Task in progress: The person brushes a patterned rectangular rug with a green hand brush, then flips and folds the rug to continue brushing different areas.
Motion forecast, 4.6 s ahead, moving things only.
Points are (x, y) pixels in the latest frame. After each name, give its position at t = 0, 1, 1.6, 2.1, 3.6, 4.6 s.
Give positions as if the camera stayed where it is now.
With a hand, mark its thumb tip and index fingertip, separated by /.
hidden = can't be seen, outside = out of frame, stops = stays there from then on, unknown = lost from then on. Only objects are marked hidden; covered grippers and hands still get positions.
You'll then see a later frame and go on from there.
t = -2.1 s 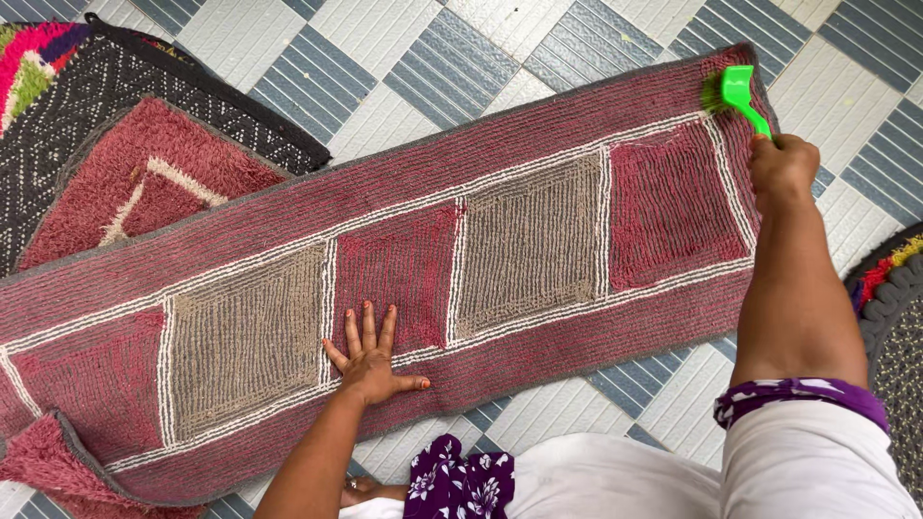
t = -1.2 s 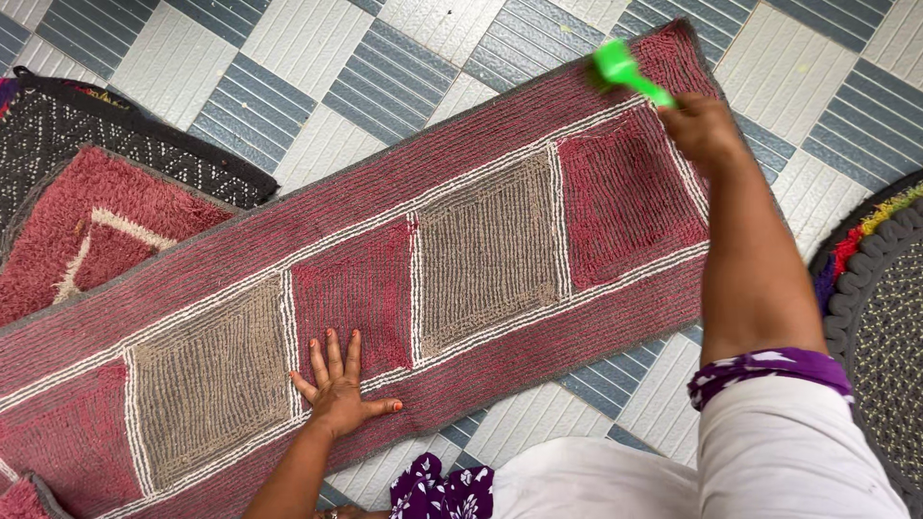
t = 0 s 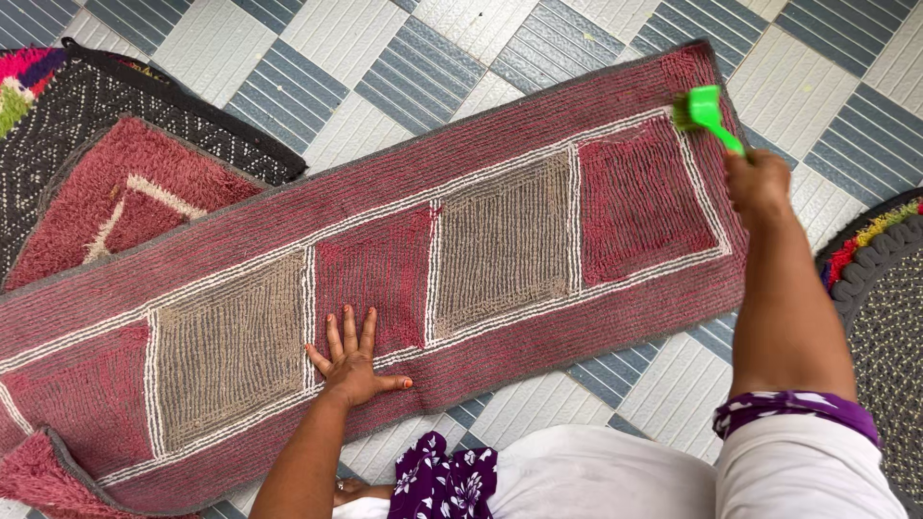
green hand brush: (718, 128) (695, 147) (483, 245) (648, 174) (738, 186) (489, 302)
left hand: (411, 388)/(369, 310) (417, 388)/(374, 313) (422, 386)/(366, 319) (427, 390)/(371, 333) (432, 388)/(376, 332) (432, 374)/(370, 321)
right hand: (727, 152)/(724, 163) (706, 171)/(711, 177) (506, 268)/(510, 267) (666, 199)/(673, 201) (750, 211)/(765, 212) (520, 319)/(530, 310)

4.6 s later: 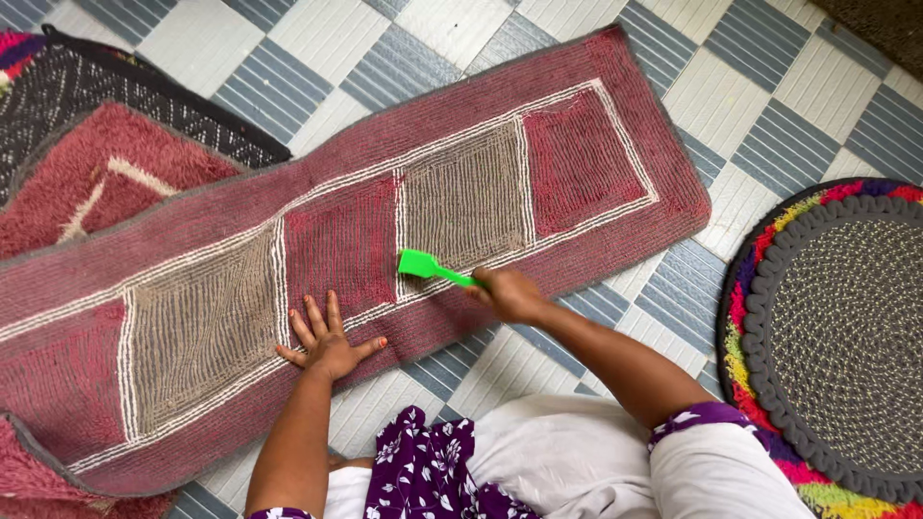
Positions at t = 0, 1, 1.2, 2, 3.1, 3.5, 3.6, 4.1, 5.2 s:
green hand brush: (446, 274) (715, 203) (547, 222) (707, 218) (712, 220) (490, 334) (532, 302) (701, 238) (664, 206)
left hand: (387, 341)/(328, 290) (392, 349)/(336, 296) (392, 344)/(340, 290) (425, 352)/(379, 295) stops
right hand: (473, 288)/(482, 283) (708, 215)/(717, 228) (563, 249)/(570, 245) (709, 236)/(722, 246) (715, 244)/(720, 252) (520, 341)/(528, 337) (560, 314)/(563, 307) (700, 257)/(714, 265) (656, 234)/(668, 241)

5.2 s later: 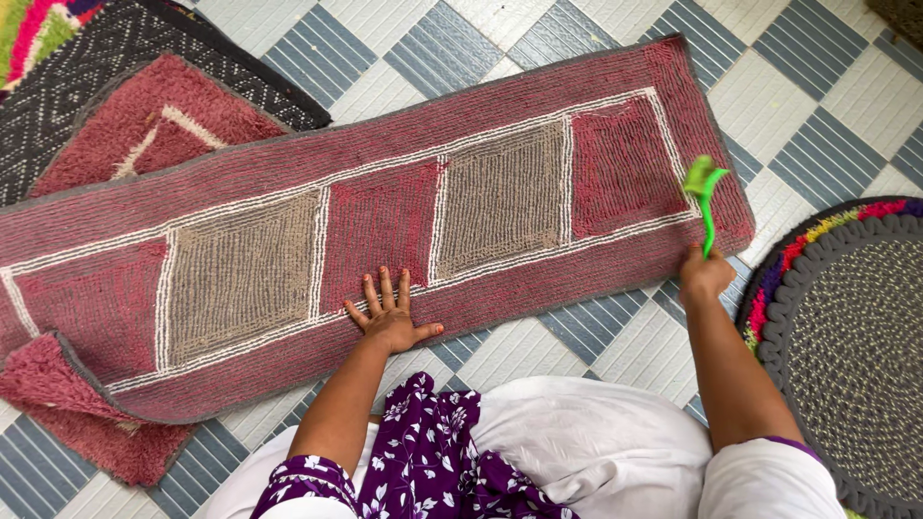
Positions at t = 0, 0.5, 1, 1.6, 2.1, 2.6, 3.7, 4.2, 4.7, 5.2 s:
green hand brush: (707, 211) (794, 187) (870, 298) (517, 110) (522, 119) (717, 123) (541, 244) (435, 262) (352, 232) (434, 201)
long maroon patterned runner rug: (379, 236) (390, 234) (489, 232) (482, 213) (492, 227) (664, 259) (656, 255) stops
left hand: (443, 329)/(403, 269) (469, 326)/(428, 260) (540, 348)/(531, 270) (533, 313)/(530, 304) (538, 321)/(537, 320) (578, 345)/(588, 325) (289, 350)/(278, 344) (312, 310)/(282, 273) (351, 329)/(320, 268) (351, 326)/(320, 265)
right hand: (694, 238)/(704, 247) (751, 222)/(754, 227) (894, 299)/(885, 289) (544, 129)/(555, 108) (542, 138)/(558, 130) (693, 189)/(707, 197) (542, 261)/(561, 265) (431, 263)/(432, 271) (341, 227)/(344, 239) (422, 190)/(428, 195)

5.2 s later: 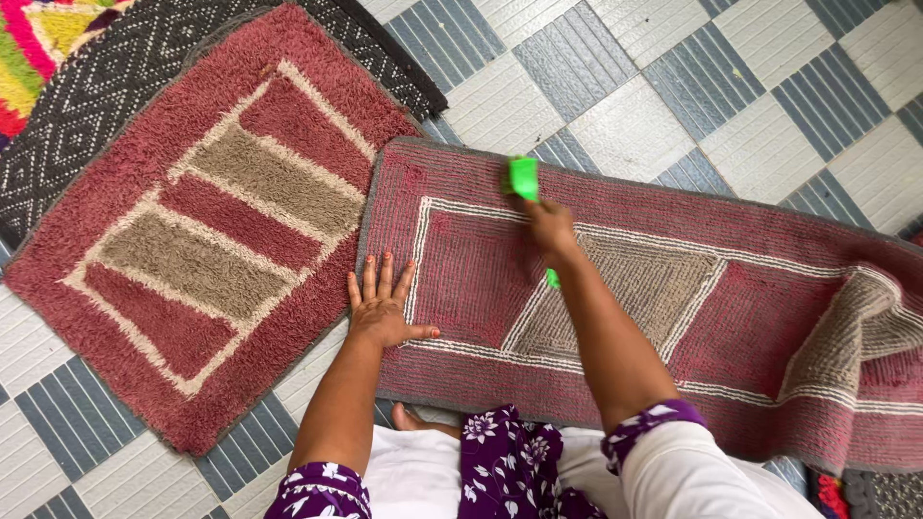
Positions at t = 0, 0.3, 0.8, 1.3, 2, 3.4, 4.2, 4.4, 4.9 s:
green hand brush: (535, 213) (702, 263) (525, 212) (533, 207) (623, 212) (429, 222) (715, 301) (589, 263) (455, 234)
left hand: (440, 336)/(412, 260) (441, 338)/(413, 263) (440, 347)/(416, 262) (443, 349)/(420, 263) (443, 347)/(420, 264) (442, 351)/(418, 267) (438, 353)/(417, 268) (445, 321)/(415, 238) (447, 326)/(414, 235)
right hand: (528, 200)/(527, 203) (700, 246)/(696, 258) (517, 200)/(513, 208) (524, 194)/(525, 196) (619, 198)/(614, 213) (421, 218)/(426, 222) (698, 270)/(694, 280) (576, 254)/(577, 256) (448, 232)/(454, 228)

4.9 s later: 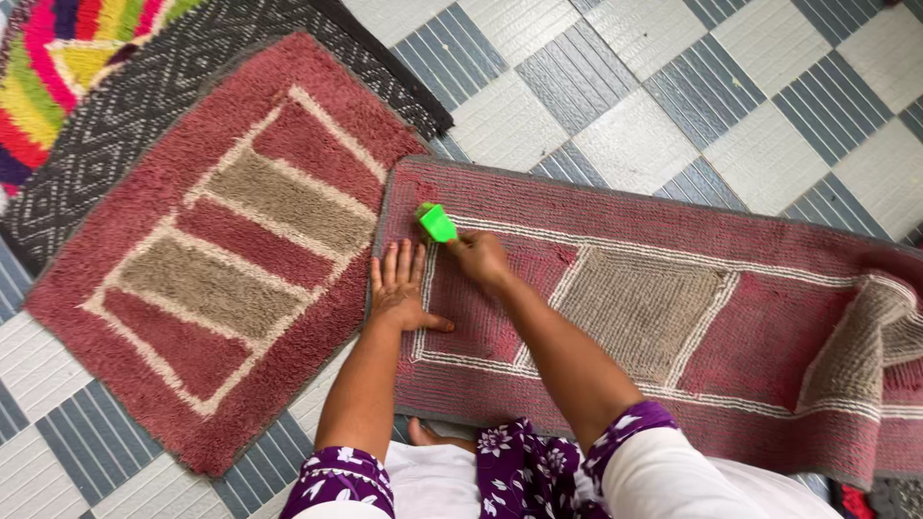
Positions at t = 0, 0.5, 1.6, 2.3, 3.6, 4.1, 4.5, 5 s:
green hand brush: (456, 242) (739, 295) (659, 241) (453, 265) (525, 294) (703, 308) (644, 289) (545, 247)
left hand: (450, 332)/(416, 243) (451, 336)/(421, 249) (454, 339)/(420, 254) (460, 339)/(426, 257) (457, 338)/(424, 251) (451, 334)/(419, 248) (448, 333)/(416, 245) (530, 298)/(528, 303)
right hand: (449, 240)/(454, 236) (736, 292)/(741, 295) (650, 234)/(656, 239) (440, 263)/(441, 275) (518, 275)/(515, 293) (699, 282)/(698, 299) (654, 266)/(644, 282) (550, 249)/(529, 250)

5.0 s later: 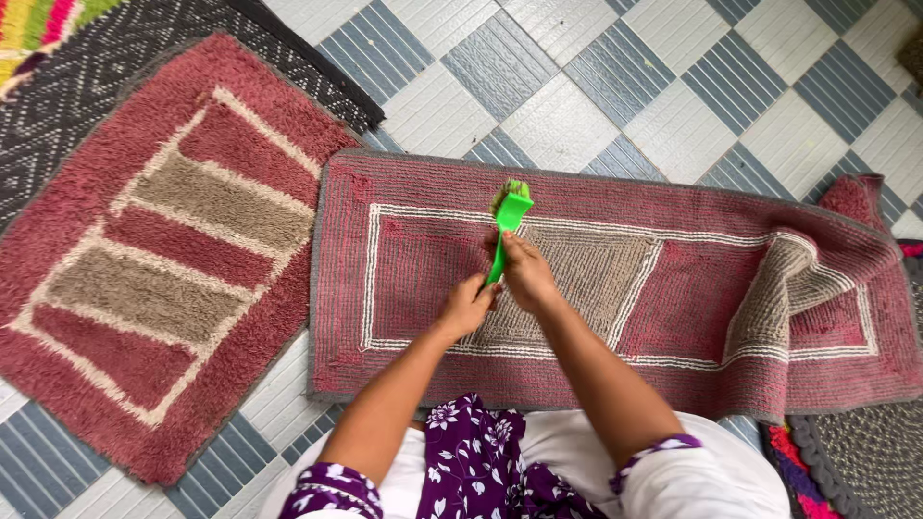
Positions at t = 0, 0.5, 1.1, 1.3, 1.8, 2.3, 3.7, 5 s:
green hand brush: (505, 234) (556, 274) (530, 271) (496, 273) (489, 252) (492, 228) (227, 38) (521, 195)
left hand: (495, 284)/(495, 290) (543, 299)/(541, 295) (520, 287)/(516, 296) (488, 290)/(484, 296) (480, 270)/(470, 275) (484, 247)/(475, 251) (262, 90)/(241, 80) (518, 212)/(506, 214)
right hand: (509, 234)/(490, 237) (585, 251)/(604, 219) (590, 247)/(608, 221) (635, 249)/(666, 227) (631, 243)/(665, 227) (658, 203)/(685, 180) (625, 196)/(657, 184) (594, 243)/(627, 214)

